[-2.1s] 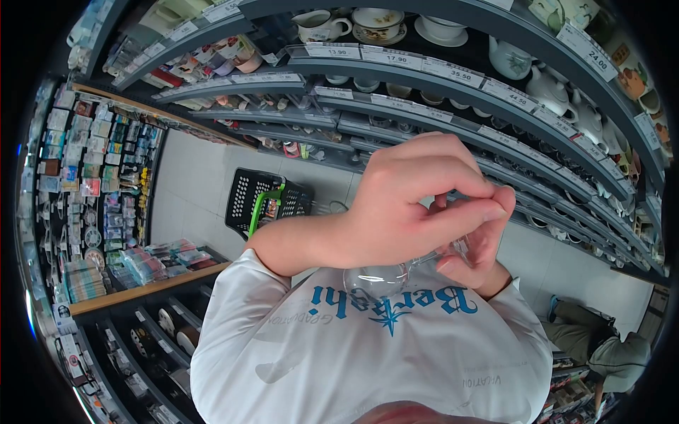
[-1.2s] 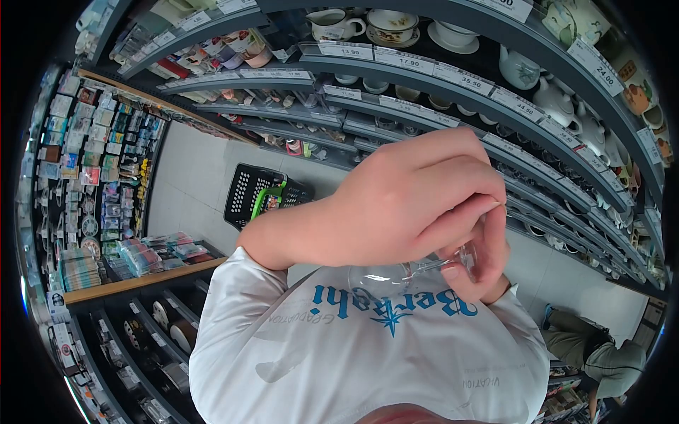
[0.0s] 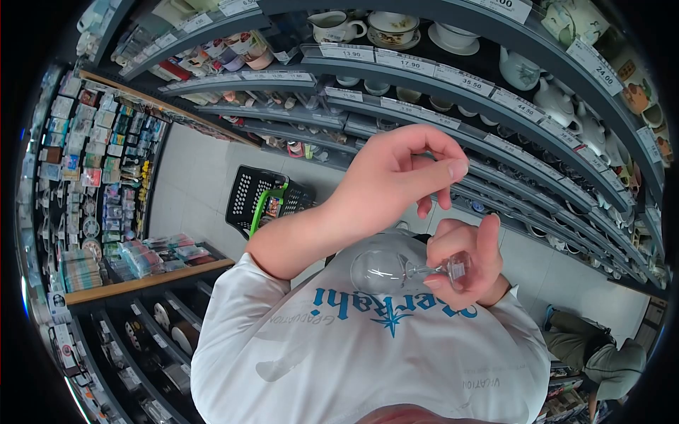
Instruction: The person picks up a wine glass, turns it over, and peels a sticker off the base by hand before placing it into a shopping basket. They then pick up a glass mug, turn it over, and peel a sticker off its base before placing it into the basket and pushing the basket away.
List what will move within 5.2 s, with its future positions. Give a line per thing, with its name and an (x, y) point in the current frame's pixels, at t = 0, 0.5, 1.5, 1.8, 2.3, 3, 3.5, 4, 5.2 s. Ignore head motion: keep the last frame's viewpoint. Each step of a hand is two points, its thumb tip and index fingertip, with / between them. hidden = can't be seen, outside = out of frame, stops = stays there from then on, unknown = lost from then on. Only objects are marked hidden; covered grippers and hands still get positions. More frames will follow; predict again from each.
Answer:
clear wine glass: (395, 268) (391, 271) (399, 280) (403, 274) (416, 271) (405, 275) (430, 258) (416, 258) (415, 257)
left hand: (457, 168)/(457, 172) (463, 203)/(483, 192) (464, 223)/(481, 214) (456, 202)/(474, 195) (448, 204)/(470, 192) (483, 218)/(505, 196) (439, 160)/(455, 152) (400, 156)/(414, 139) (395, 141)/(406, 134)
right hand: (423, 275)/(478, 204) (421, 267)/(480, 199) (423, 272)/(456, 220) (416, 272)/(465, 216) (418, 272)/(466, 219) (429, 263)/(458, 205) (460, 246)/(465, 159) (437, 234)/(433, 153) (418, 252)/(419, 151)

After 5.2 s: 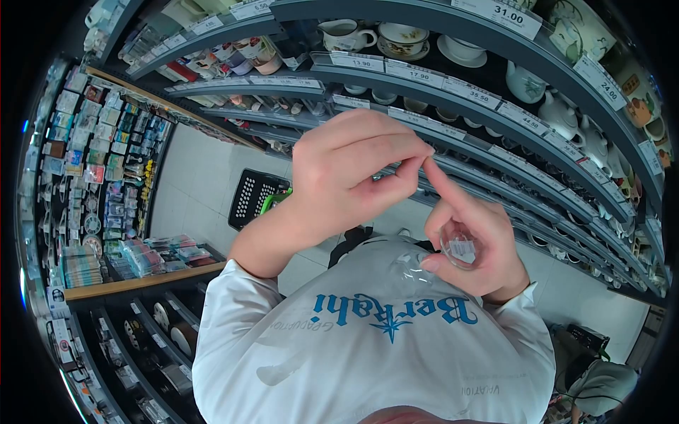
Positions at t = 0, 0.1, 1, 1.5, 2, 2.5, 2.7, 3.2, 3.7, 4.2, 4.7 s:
clear wine glass: (422, 267) (421, 268) (410, 278) (409, 281) (418, 278) (438, 268) (432, 254) (397, 221) (362, 181) (360, 204) (257, 220)
left hand: (406, 154)/(419, 148) (408, 155)/(420, 148) (413, 172)/(427, 165) (408, 175)/(417, 171) (405, 175)/(417, 163) (436, 220)/(445, 211) (420, 214)/(433, 199) (412, 242)/(407, 185) (343, 167)/(364, 148) (361, 222)/(356, 181) (265, 236)/(245, 212)
right hand: (424, 262)/(430, 165) (422, 266)/(430, 164) (421, 279)/(426, 184) (425, 282)/(441, 195) (440, 277)/(463, 193) (449, 266)/(473, 187) (479, 220)/(483, 161) (412, 176)/(397, 184) (378, 212)/(365, 221) (367, 223)/(368, 187) (260, 234)/(246, 209)

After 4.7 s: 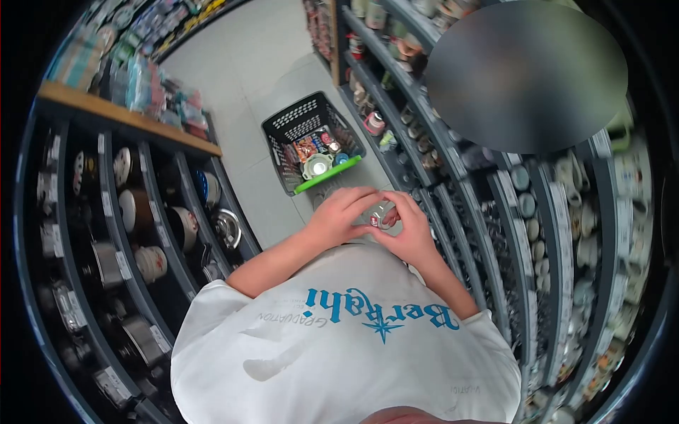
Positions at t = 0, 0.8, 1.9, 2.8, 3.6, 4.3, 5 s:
clear wine glass: (383, 215) (306, 141) (324, 160) (325, 140) (322, 136) (310, 132) (405, 175)
left hand: (372, 231)/(379, 197) (272, 199)/(267, 193) (280, 165)/(275, 163) (280, 165)/(275, 162) (280, 165)/(275, 162) (283, 151)/(275, 142) (389, 195)/(407, 174)
right hand: (373, 229)/(383, 195) (308, 147)/(312, 130) (326, 165)/(324, 163) (329, 148)/(323, 142) (324, 144)/(322, 140) (310, 138)/(315, 125) (392, 208)/(410, 184)

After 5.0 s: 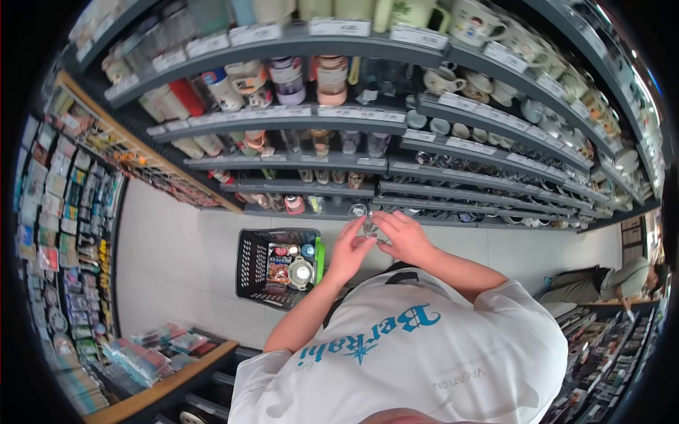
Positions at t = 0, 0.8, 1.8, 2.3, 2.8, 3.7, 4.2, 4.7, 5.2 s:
clear wine glass: (364, 219) (413, 175) hidden hidden hidden hidden hidden hidden hidden
left hand: (372, 241)/(363, 216) (414, 183)/(405, 165) (400, 152)/(396, 146) (401, 145)/(399, 144) (388, 158)/(383, 155) (435, 196)/(434, 192) (466, 200)/(466, 199) (463, 208)/(463, 207) (470, 201)/(471, 201)
right hand: (383, 245)/(375, 221) (467, 212)/(463, 193) (465, 251)/(459, 237) (451, 251)/(447, 242) (433, 250)/(432, 246) (490, 191)/(491, 193) (495, 174)/(492, 174) (494, 171)/(492, 175) (506, 186)/(504, 193)

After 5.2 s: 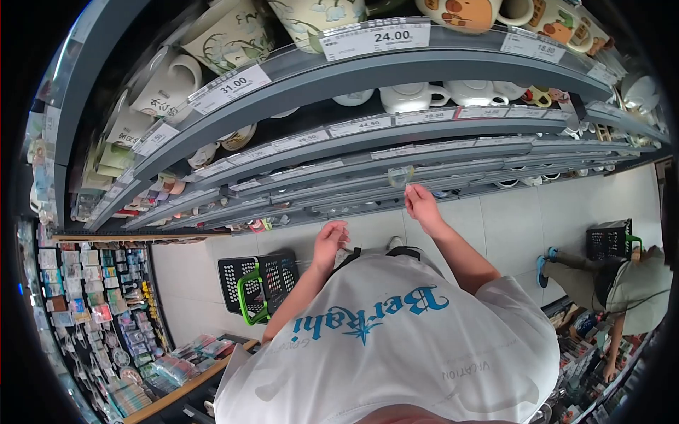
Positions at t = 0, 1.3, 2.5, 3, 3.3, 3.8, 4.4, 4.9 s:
glass mug with flower print: (400, 177) (321, 255) (210, 349) (197, 373) (191, 371) (189, 363) (186, 369) (182, 364)
left hand: (340, 227)/(345, 224) (296, 263)/(323, 245) (196, 362)/(209, 331) (193, 386)/(191, 356) (197, 392)/(180, 357) (205, 369)/(169, 356) (195, 374)/(164, 362) (199, 376)/(169, 353)
right hand: (408, 186)/(405, 196) (337, 219)/(346, 239) (211, 333)/(223, 343) (194, 364)/(207, 368) (194, 365)/(196, 363) (201, 359)/(187, 365) (204, 373)/(192, 378) (195, 377)/(183, 366)

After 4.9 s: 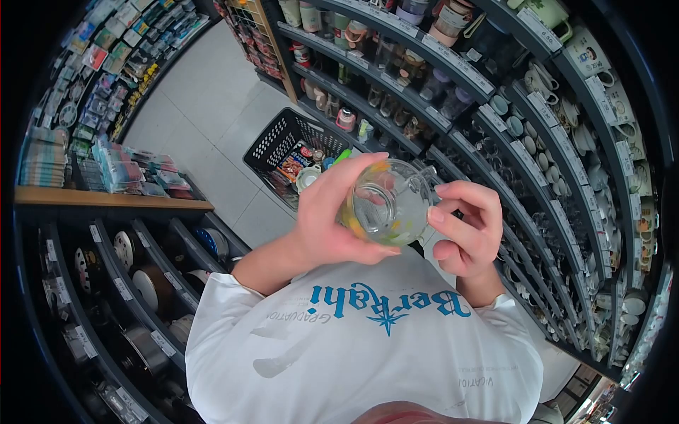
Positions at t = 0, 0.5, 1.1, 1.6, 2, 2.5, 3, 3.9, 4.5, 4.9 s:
glass mug with flower print: (389, 202) (398, 214) (393, 224) (393, 226) (392, 227) (378, 213) (336, 207) (323, 157) (303, 156) (298, 151)
left hand: (401, 249)/(383, 159) (384, 215)/(405, 182) (373, 215)/(411, 196) (369, 214)/(413, 203) (370, 215)/(414, 203) (349, 203)/(393, 189) (323, 236)/(344, 180) (329, 173)/(320, 140) (273, 176)/(258, 173) (265, 175)/(259, 180)
right hand: (425, 250)/(427, 213) (416, 229)/(436, 197) (405, 249)/(430, 199) (404, 242)/(417, 194) (404, 243)/(415, 196) (402, 221)/(430, 176) (376, 207)/(370, 208) (340, 146)/(338, 149) (314, 149)/(316, 151) (305, 151)/(307, 155)

